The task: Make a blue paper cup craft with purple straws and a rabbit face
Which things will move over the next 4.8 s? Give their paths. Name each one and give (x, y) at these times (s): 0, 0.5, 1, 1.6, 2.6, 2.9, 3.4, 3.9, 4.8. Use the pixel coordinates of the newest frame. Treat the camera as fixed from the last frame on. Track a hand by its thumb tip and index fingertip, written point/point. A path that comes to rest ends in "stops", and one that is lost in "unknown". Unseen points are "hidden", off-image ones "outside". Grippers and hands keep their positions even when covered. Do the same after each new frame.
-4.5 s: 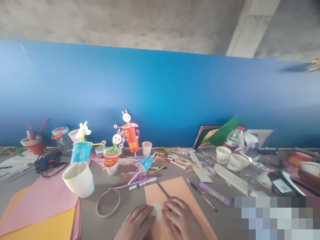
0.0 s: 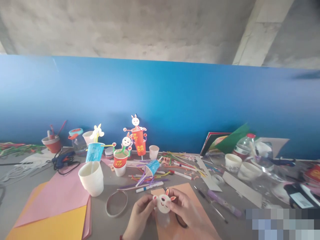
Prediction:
paper rabbit face cutout: (164, 203) (166, 202) (166, 203) (166, 203) (172, 196) (168, 202) (165, 208) (164, 213) (168, 211)
right hand: (166, 202)/(167, 201) (168, 200)/(170, 202) (168, 200)/(169, 201) (167, 200)/(170, 202) (173, 192)/(172, 193) (170, 197)/(170, 197) (167, 203)/(170, 205) (162, 208)/(167, 210) (171, 209)/(173, 211)

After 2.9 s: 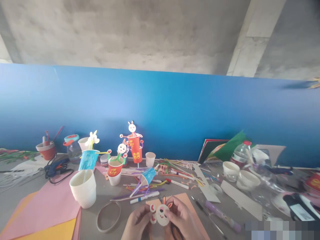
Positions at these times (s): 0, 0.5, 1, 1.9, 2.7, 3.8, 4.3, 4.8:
paper rabbit face cutout: (162, 214) (159, 221) (158, 227) (162, 225) hidden (184, 195) (167, 174) (166, 178)
small red and white paper paw cutouts: (153, 211) (151, 211) (153, 212) hidden (167, 188) (173, 190) stops
left hand: (154, 210)/(155, 218) (153, 209)/(153, 215) (157, 213)/(156, 219) (157, 209)/(156, 221) (170, 187)/(169, 190) (178, 185)/(177, 179) (171, 174)/(170, 169) (165, 195)/(169, 199)
right hand: (164, 209)/(165, 208) (161, 215)/(164, 218) (156, 221)/(162, 223) (166, 222)/(168, 224) unknown

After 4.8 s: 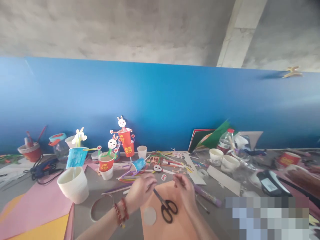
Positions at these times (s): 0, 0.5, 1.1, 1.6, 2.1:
white paper circle: (150, 216) (149, 210) (145, 206) stops
left hand: (155, 183)/(159, 186) outside/(156, 233) outside/(151, 227) (151, 239)/(154, 232) (150, 232)/(154, 226)
right hand: (173, 175)/(173, 178) (200, 167)/(198, 167) (193, 192)/(190, 193) (155, 184)/(153, 185) (167, 168)/(167, 164)

